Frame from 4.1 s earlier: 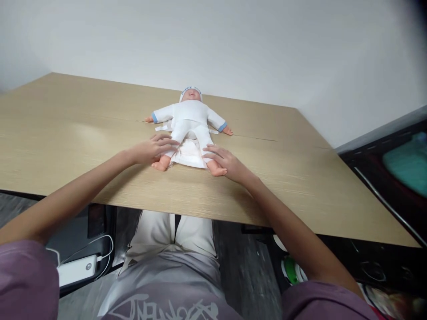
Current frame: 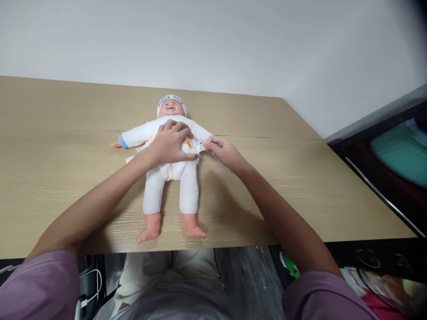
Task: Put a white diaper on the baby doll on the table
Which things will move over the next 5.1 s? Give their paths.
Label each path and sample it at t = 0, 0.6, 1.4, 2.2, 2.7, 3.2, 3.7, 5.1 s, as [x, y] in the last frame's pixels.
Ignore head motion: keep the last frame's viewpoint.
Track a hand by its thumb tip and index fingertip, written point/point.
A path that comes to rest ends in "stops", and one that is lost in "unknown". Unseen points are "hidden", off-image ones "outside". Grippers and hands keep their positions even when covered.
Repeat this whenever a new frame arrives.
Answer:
left hand: [196, 158]/[193, 140] [193, 156]/[192, 140] [142, 153]/[136, 154] [153, 140]/[144, 150] [154, 131]/[149, 134] [156, 137]/[151, 138] [169, 189]/[163, 196] [166, 176]/[154, 175]
right hand: [200, 143]/[209, 151] [192, 148]/[187, 141] [186, 148]/[178, 139] [149, 150]/[149, 129] [157, 138]/[149, 130] [165, 141]/[152, 127] [178, 197]/[175, 198] [174, 181]/[180, 171]

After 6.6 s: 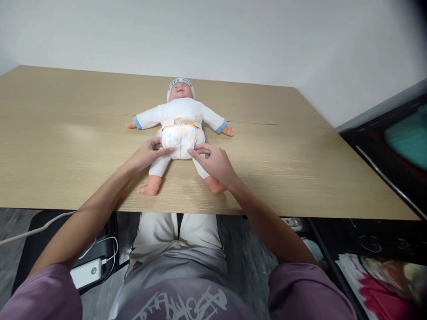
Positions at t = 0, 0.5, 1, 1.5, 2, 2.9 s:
baby doll in white outfit: [181, 122] [181, 122] [181, 122] [181, 122] [183, 126] [221, 276]
white diaper with orange print: [181, 139] [181, 139] [182, 138] [183, 139] [183, 139] [249, 313]
left hand: [177, 150]/[174, 146] [177, 148]/[173, 146] [174, 138]/[170, 146] [160, 133]/[158, 136] [162, 123]/[155, 111] [161, 305]/[164, 278]
right hand: [188, 151]/[191, 153] [184, 155]/[189, 154] [191, 146]/[196, 151] [208, 142]/[206, 143] [205, 122]/[209, 113] [246, 227]/[237, 211]

